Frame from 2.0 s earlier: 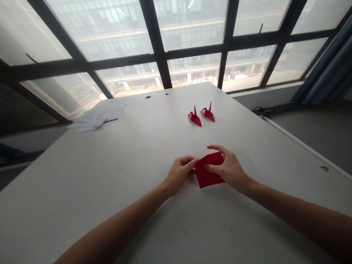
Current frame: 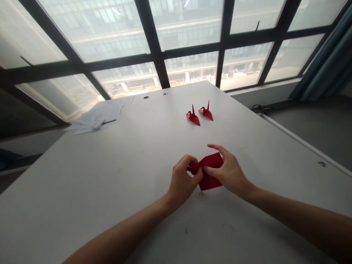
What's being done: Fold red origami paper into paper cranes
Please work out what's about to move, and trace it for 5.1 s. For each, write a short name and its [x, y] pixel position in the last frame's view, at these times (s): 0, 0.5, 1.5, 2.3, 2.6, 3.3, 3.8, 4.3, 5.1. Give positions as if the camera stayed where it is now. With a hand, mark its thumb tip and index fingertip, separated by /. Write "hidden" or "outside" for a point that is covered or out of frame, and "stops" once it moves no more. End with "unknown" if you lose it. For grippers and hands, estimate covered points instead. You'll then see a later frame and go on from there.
partly folded red origami paper: [209, 172] [209, 172] [208, 173] [210, 169] [208, 168] [206, 175] [204, 174] [201, 175] [201, 172]
left hand: [199, 170]/[199, 169] [198, 167]/[197, 169] [204, 164]/[201, 169] [205, 164]/[204, 164] [201, 161]/[203, 161] [203, 164]/[204, 165] [205, 165]/[205, 164] [201, 163]/[201, 166] [198, 160]/[201, 164]
right hand: [207, 167]/[207, 146] [206, 167]/[207, 146] [207, 158]/[210, 142] [213, 151]/[218, 137] [211, 152]/[212, 144] [208, 163]/[207, 165] [210, 163]/[203, 158] [211, 164]/[198, 163] [209, 163]/[201, 150]

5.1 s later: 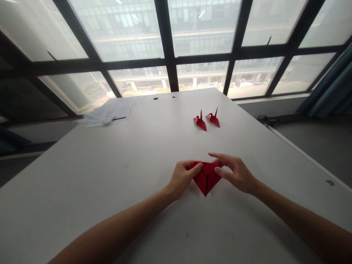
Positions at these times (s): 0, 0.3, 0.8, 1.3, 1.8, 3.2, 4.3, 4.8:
partly folded red origami paper: [206, 177] [207, 177] [209, 180] [210, 177] [210, 176] [212, 175] [215, 183] [214, 182]
left hand: [205, 164]/[207, 168] [205, 166]/[206, 169] [209, 170]/[208, 171] [208, 170]/[208, 165] [207, 165]/[207, 170] [207, 168]/[207, 170] [206, 172]/[205, 185] [209, 177]/[206, 189]
right hand: [215, 169]/[208, 155] [213, 167]/[210, 156] [212, 170]/[208, 155] [213, 167]/[211, 154] [214, 166]/[211, 154] [214, 164]/[213, 171] [214, 170]/[216, 177] [213, 169]/[217, 176]

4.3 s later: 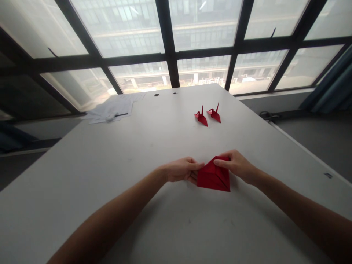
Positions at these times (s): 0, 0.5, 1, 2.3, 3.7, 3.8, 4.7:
partly folded red origami paper: [215, 175] [214, 174] [213, 174] [208, 160] [211, 163] [213, 160] [216, 154]
left hand: [206, 164]/[206, 177] [209, 169]/[206, 180] [209, 167]/[205, 178] [206, 155]/[207, 162] [207, 155]/[210, 167] [208, 157]/[209, 168] [205, 154]/[208, 163]
right hand: [214, 162]/[216, 169] [213, 161]/[217, 168] [213, 162]/[218, 170] [211, 161]/[209, 163] [211, 163]/[211, 164] [212, 160]/[211, 162] [216, 152]/[214, 153]

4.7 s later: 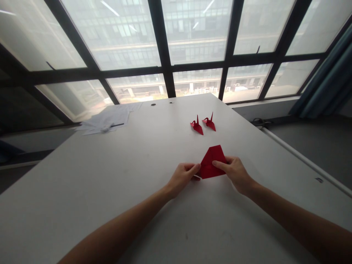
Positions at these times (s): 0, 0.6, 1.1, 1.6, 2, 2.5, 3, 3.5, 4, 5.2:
partly folded red origami paper: [212, 163] [207, 167] [206, 166] [204, 169] [209, 172] [203, 174] stops
left hand: [202, 163]/[206, 173] [202, 169]/[202, 157] [190, 155]/[194, 153] [188, 162]/[193, 159] [202, 180]/[205, 175] [199, 178]/[205, 172] [194, 175]/[203, 176] [196, 174]/[201, 171] [199, 181]/[201, 177] [201, 182]/[208, 180]
right hand: [212, 161]/[211, 161] [207, 168]/[203, 167] [209, 164]/[205, 164] [214, 177]/[204, 174] [221, 162]/[209, 160] [219, 175]/[206, 175] [219, 169]/[207, 171] [218, 186]/[206, 176] [216, 179]/[207, 180] [219, 176]/[212, 175]

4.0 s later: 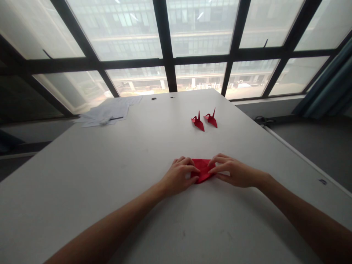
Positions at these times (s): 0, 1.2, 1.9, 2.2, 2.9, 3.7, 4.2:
partly folded red origami paper: [202, 170] [204, 172] [206, 177] stops
left hand: [198, 178]/[201, 174] [200, 180]/[207, 178] [206, 189]/[210, 191] [206, 189]/[210, 188] [206, 191]/[214, 193] [205, 192]/[212, 193] [209, 194]/[211, 193]
right hand: [216, 177]/[207, 177] [219, 174]/[212, 173] [212, 170]/[212, 172] [212, 172]/[210, 174] [213, 169]/[212, 171] stops

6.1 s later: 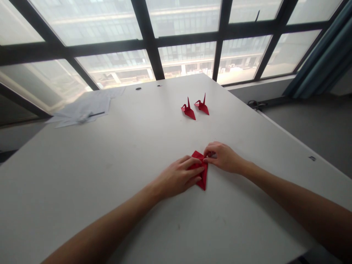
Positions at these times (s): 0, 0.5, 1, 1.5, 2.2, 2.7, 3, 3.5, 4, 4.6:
left hand: [200, 177]/[208, 171] [200, 175]/[204, 169] [198, 174]/[203, 169] [195, 171]/[197, 173] [194, 172]/[203, 167] stops
right hand: [204, 159]/[205, 159] [206, 167]/[211, 169] [205, 167]/[206, 166] [204, 165]/[198, 167] [221, 168]/[209, 170] [226, 172]/[214, 171] [227, 172]/[216, 173] [227, 169]/[211, 168] [226, 172]/[217, 172] [216, 180]/[205, 165]

